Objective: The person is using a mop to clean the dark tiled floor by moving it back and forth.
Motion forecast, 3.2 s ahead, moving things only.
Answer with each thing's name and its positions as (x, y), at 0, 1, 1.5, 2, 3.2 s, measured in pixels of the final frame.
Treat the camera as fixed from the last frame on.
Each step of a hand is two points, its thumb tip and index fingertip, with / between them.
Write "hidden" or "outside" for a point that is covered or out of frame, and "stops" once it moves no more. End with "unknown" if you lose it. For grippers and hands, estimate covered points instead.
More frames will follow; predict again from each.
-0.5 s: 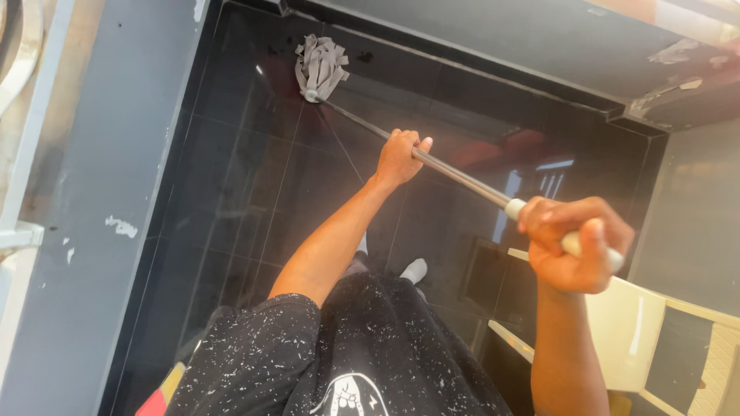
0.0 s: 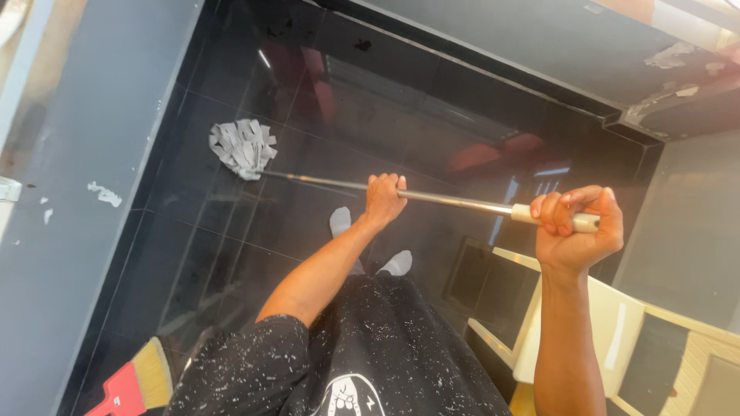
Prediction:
grey strip mop with metal handle: (416, 195) (523, 206) (549, 143) (550, 181) (656, 160)
left hand: (404, 177)/(397, 188) (491, 185)/(479, 203) (518, 120)/(500, 138) (521, 169)/(508, 179) (597, 135)/(589, 135)
right hand: (612, 195)/(573, 210) outside outside/(737, 199) outside outside

